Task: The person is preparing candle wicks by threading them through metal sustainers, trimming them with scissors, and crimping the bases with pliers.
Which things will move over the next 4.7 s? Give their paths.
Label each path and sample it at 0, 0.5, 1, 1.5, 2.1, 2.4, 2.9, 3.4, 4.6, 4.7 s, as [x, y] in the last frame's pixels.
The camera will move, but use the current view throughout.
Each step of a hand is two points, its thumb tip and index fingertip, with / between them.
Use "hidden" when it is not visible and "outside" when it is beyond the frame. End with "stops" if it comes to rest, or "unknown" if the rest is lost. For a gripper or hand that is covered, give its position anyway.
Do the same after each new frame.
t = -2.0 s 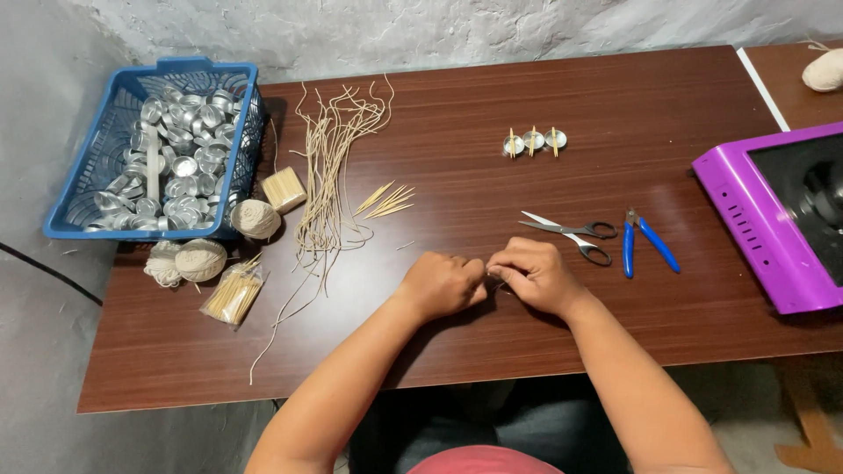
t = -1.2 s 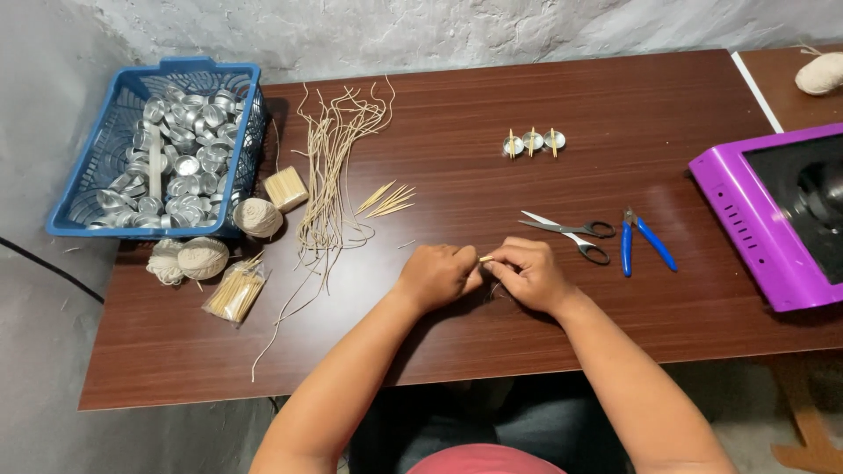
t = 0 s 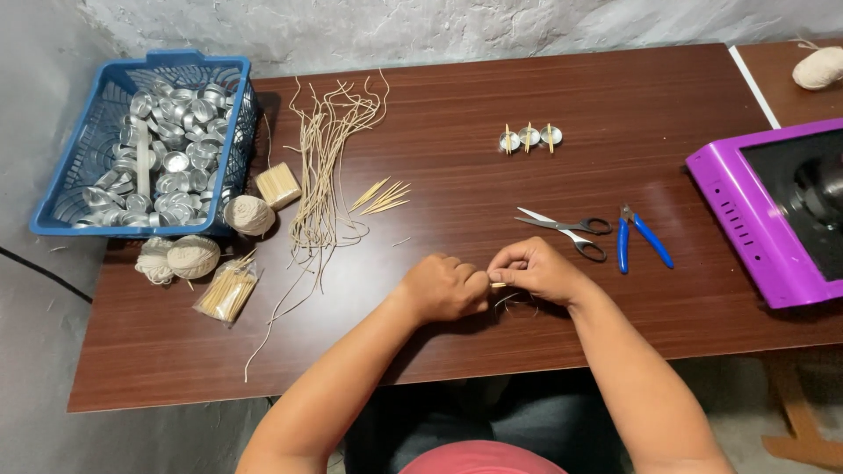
toothpick wick holder with wick: [497, 284] [473, 247] [478, 262] [503, 295] [476, 245] [476, 247] [480, 250] [484, 258] [470, 246] [469, 243]
thin curled wire: [514, 300] [489, 286] [491, 280] [517, 309] [487, 284] [488, 284] [488, 284] [491, 275] stops
left hand: [490, 299]/[472, 286] [473, 257]/[456, 261] [470, 270]/[457, 267] [489, 301]/[477, 294] [473, 253]/[459, 261] [467, 252]/[462, 263] [474, 253]/[466, 266] [480, 262]/[464, 273] [464, 247]/[460, 264] [462, 244]/[458, 262]
right hand: [486, 278]/[483, 276] [484, 263]/[477, 263] [493, 265]/[482, 264] [494, 286]/[488, 288] [487, 251]/[480, 249] [488, 252]/[483, 253] [485, 261]/[478, 262] [490, 259]/[489, 254] [489, 254]/[487, 249] [491, 251]/[487, 250]

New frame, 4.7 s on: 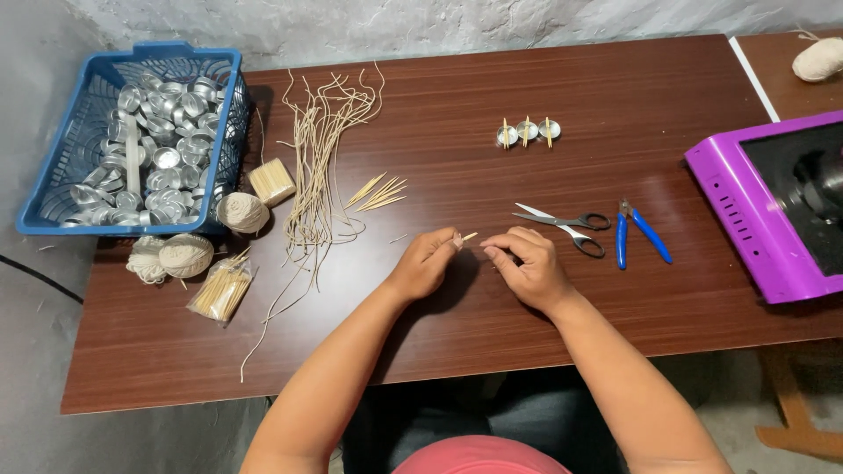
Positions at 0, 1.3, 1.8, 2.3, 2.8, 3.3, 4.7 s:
toothpick wick holder with wick: [465, 238] [453, 223] [453, 223] [449, 220] [451, 222] [455, 226] [465, 237]
blue-handled cutting pliers: [634, 228] [629, 231] [645, 237] [461, 272] [457, 270] [464, 265] [632, 225]
thin curled wire: [489, 265] [504, 260] [498, 264] [499, 253] [498, 251] [500, 252] [514, 249]
left hand: [458, 239]/[454, 257] [447, 227]/[445, 246] [445, 228]/[436, 246] [446, 226]/[444, 246] [447, 227]/[445, 246] [450, 229]/[448, 248] [466, 246]/[465, 244]
right hand: [487, 246]/[483, 245] [620, 254]/[642, 227] [659, 258]/[644, 246] [480, 282]/[473, 291] [477, 279]/[472, 288] [479, 273]/[474, 278] [613, 248]/[633, 241]

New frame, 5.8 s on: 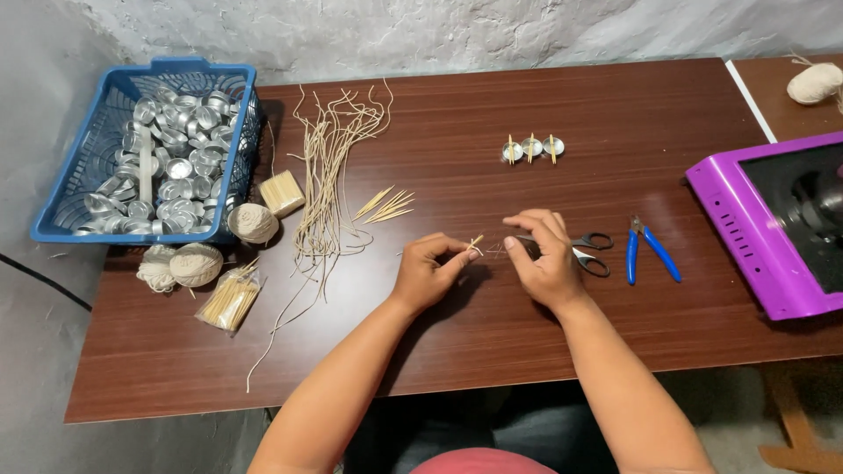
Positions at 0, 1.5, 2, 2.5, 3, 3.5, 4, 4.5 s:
thin curled wire: [498, 249] [599, 205] stops
right hand: [509, 238]/[505, 223] [482, 258]/[484, 248] [488, 253]/[490, 258] [490, 256]/[492, 262] [488, 252]/[490, 256] [503, 247]/[501, 233] [492, 248]/[491, 245] [497, 245]/[489, 240]

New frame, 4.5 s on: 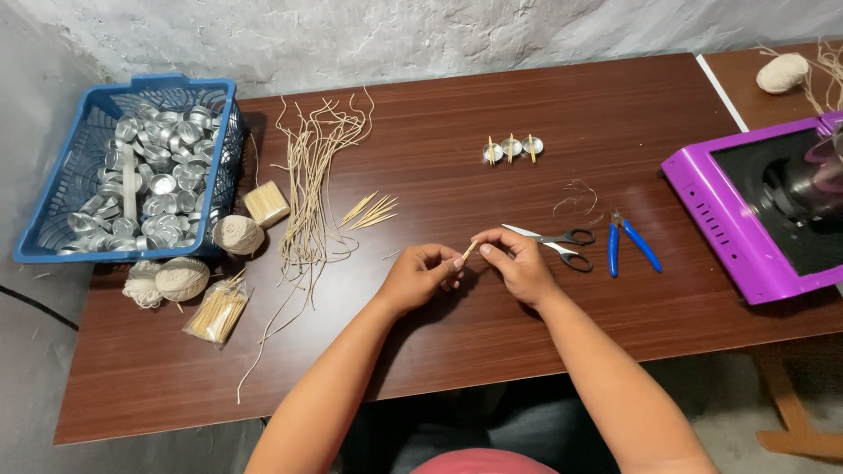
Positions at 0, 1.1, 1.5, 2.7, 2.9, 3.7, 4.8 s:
left hand: [459, 263]/[465, 263] [462, 273]/[463, 265] [463, 270]/[460, 267] [462, 269]/[467, 263] [461, 268]/[466, 263] [467, 278]/[468, 275] [179, 207]/[160, 212]
right hand: [480, 245]/[472, 240] [467, 254]/[466, 256] [468, 254]/[468, 259] [467, 253]/[464, 251] [467, 254]/[464, 252] [472, 254]/[470, 255] [482, 239]/[481, 246]

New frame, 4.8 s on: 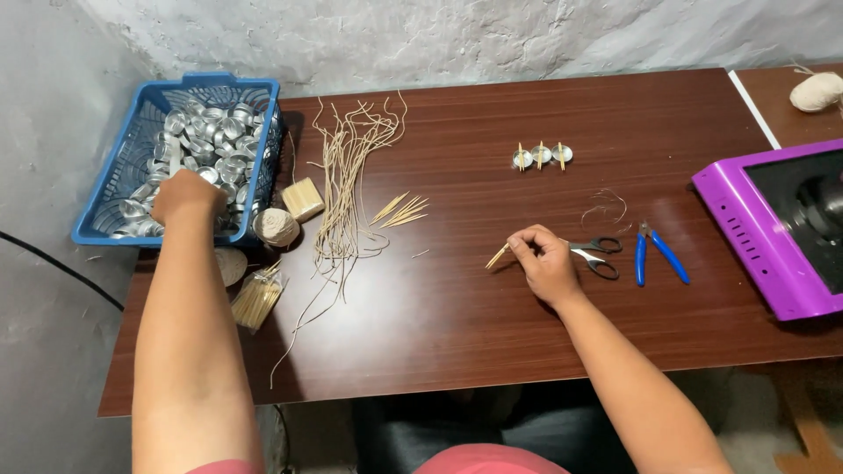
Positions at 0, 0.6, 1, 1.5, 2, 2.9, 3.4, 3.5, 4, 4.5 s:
toothpick wick holder with wick: [498, 255] [511, 247] [501, 261] [490, 267] [489, 269] stops
aluminium tealight cup: hidden [415, 214] [490, 266] stops
left hand: [221, 197]/[203, 201] [419, 226]/[416, 213] [490, 284]/[488, 236] [497, 286]/[489, 236] [493, 282]/[489, 236] stops
right hand: [512, 240]/[510, 247] [528, 229]/[523, 233] [506, 246]/[504, 247] [498, 250]/[496, 249] [500, 255]/[497, 253] [501, 255]/[497, 244] [497, 266]/[490, 259] stops

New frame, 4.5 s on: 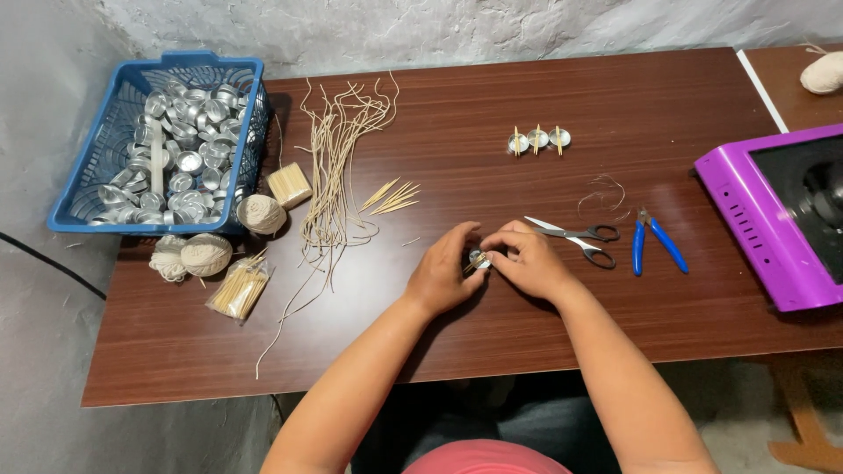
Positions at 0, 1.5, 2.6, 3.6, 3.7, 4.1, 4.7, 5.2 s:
toothpick wick holder with wick: [476, 261] [490, 151] [500, 146] stops
aluminium tealight cup: [479, 259] [490, 148] [500, 145] stops
left hand: [483, 272]/[479, 224] [497, 164]/[480, 121] [506, 169]/[489, 125] [498, 169]/[487, 126] [494, 157]/[489, 122] [387, 210]/[388, 203] [391, 208]/[387, 208] [382, 206]/[380, 203]
right hand: [490, 256]/[483, 247] [507, 237]/[503, 232] stops

